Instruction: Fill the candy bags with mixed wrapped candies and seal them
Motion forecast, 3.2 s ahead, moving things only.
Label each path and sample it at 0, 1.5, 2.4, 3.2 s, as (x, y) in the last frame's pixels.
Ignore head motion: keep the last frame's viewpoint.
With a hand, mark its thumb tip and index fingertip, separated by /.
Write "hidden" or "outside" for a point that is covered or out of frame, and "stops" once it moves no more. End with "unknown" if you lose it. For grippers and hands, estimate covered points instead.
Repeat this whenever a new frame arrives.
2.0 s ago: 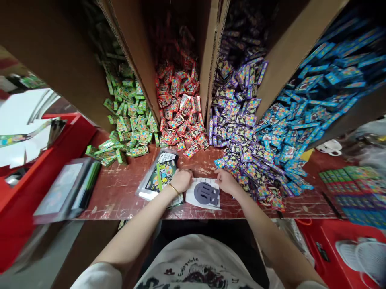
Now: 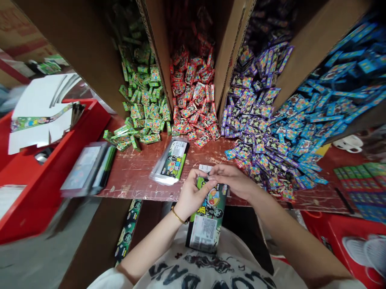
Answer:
left hand: (212, 181)/(205, 178) (205, 185)/(199, 182) (209, 180)/(207, 179) (218, 184)/(214, 179)
right hand: (210, 179)/(210, 177) (215, 184)/(213, 180) (224, 172)/(222, 167) (225, 174)/(226, 176)

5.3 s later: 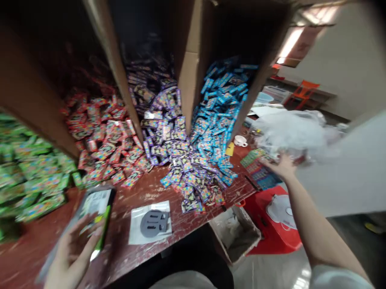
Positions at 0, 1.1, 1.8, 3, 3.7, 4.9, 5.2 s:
green and black printed candy bag: (90, 223) (61, 240) (132, 253) (120, 237) (134, 231) (86, 278) outside
left hand: (102, 226)/(92, 213) (74, 249)/(68, 231) (84, 288)/outside (110, 194)/(109, 214) (122, 230)/(117, 224) (40, 276)/(64, 278) outside
right hand: (266, 159)/(279, 152) (64, 241)/(66, 243) (143, 210)/(146, 216) outside/(121, 269) (145, 218)/(141, 223) (88, 228)/(83, 260) (3, 221)/(15, 217)

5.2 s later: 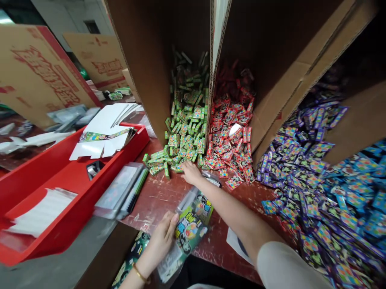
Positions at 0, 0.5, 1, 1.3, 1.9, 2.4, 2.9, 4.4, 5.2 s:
green and black printed candy bag: (186, 234) (212, 236) (256, 267) (262, 267) (236, 239) (223, 239) (257, 274) (261, 268) (254, 267)
green wrapped candy: (180, 168) (250, 193) (295, 242) hidden hidden hidden hidden hidden hidden
red wrapped candy: hidden hidden hidden hidden hidden (249, 183) (275, 225) hidden hidden
left hand: (178, 214)/(176, 227) (213, 215)/(211, 223) (257, 237)/(253, 246) (260, 239)/(255, 250) (237, 218)/(230, 207) (224, 212)/(227, 216) (258, 239)/(263, 249) (260, 228)/(262, 238) (249, 226)/(254, 234)
right hand: (179, 164)/(181, 164) (253, 196)/(253, 181) (292, 231)/(284, 225) (283, 236)/(281, 226) (259, 199)/(254, 193) (244, 187)/(242, 180) (270, 220)/(260, 204) (285, 215)/(278, 212) (266, 218)/(258, 203)

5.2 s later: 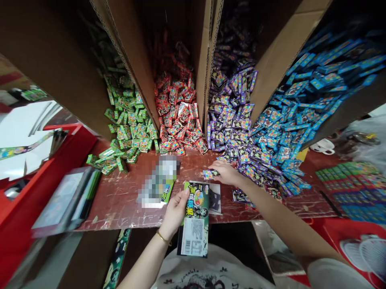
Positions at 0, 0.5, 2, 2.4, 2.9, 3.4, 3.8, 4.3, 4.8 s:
green and black printed candy bag: (195, 219) (201, 221) (210, 213) (205, 224) stops
blue wrapped candy: hidden hidden (272, 146) (220, 167) (217, 168) (210, 179) (204, 183) (207, 185) hidden
left hand: (190, 190)/(198, 195) (199, 195)/(203, 202) (210, 188)/(209, 187) (206, 200)/(205, 197) (208, 202)/(209, 200) (204, 203)/(205, 200) (203, 202)/(203, 198) (202, 201)/(204, 200) (202, 202)/(204, 201)
right hand: (215, 179)/(208, 170) (210, 173)/(204, 161) (272, 150)/(276, 135) (225, 170)/(228, 159) (223, 174)/(222, 168) (213, 177)/(208, 170) (205, 182)/(201, 175) (210, 184)/(207, 177) (207, 192)/(203, 191)

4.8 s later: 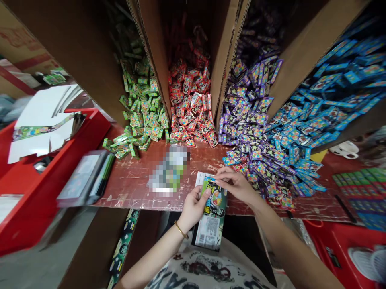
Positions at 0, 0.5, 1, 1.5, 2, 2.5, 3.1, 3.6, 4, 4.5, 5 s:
green and black printed candy bag: (211, 214) (209, 214) (209, 220) (213, 223) (210, 219) (208, 218) (208, 217) (208, 218) (211, 217) (212, 218) (210, 191)
left hand: (212, 191)/(213, 191) (207, 190)/(206, 185) (207, 192)/(201, 186) (214, 186)/(212, 191) (212, 189)/(208, 186) (210, 188)/(206, 185) (210, 188)/(206, 185) (210, 187)/(207, 185) (215, 191)/(209, 185) (218, 193)/(210, 185) (196, 174)/(188, 163)
right hand: (217, 182)/(213, 181) (222, 187)/(227, 177) (218, 191)/(219, 187) (222, 188)/(219, 186) (218, 176)/(218, 172) (219, 173)/(218, 174) (211, 175)/(213, 159) (215, 177)/(210, 168) (216, 180)/(215, 163) (214, 186)/(214, 170) (226, 208)/(223, 184)

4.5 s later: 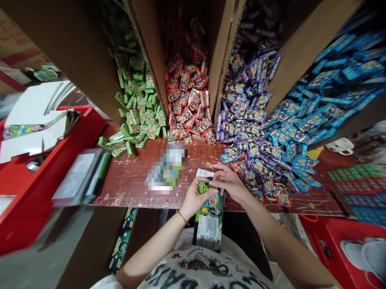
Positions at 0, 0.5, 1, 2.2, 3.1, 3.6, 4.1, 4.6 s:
green and black printed candy bag: (210, 215) (208, 189) (221, 222) (216, 227) (221, 233) (220, 230) (220, 229) (224, 225)
left hand: (216, 190)/(208, 183) (194, 172)/(186, 161) (219, 190)/(201, 169) (213, 190)/(207, 190) (223, 191)/(221, 191) (230, 197)/(224, 193) (218, 186)/(219, 191) (228, 188)/(214, 182)
right hand: (212, 184)/(212, 168) (224, 205)/(221, 182) (230, 184)/(248, 169) (229, 194)/(240, 183) (234, 190)/(235, 178) (237, 192)/(237, 185) (226, 188)/(228, 192) (224, 185)/(215, 187)

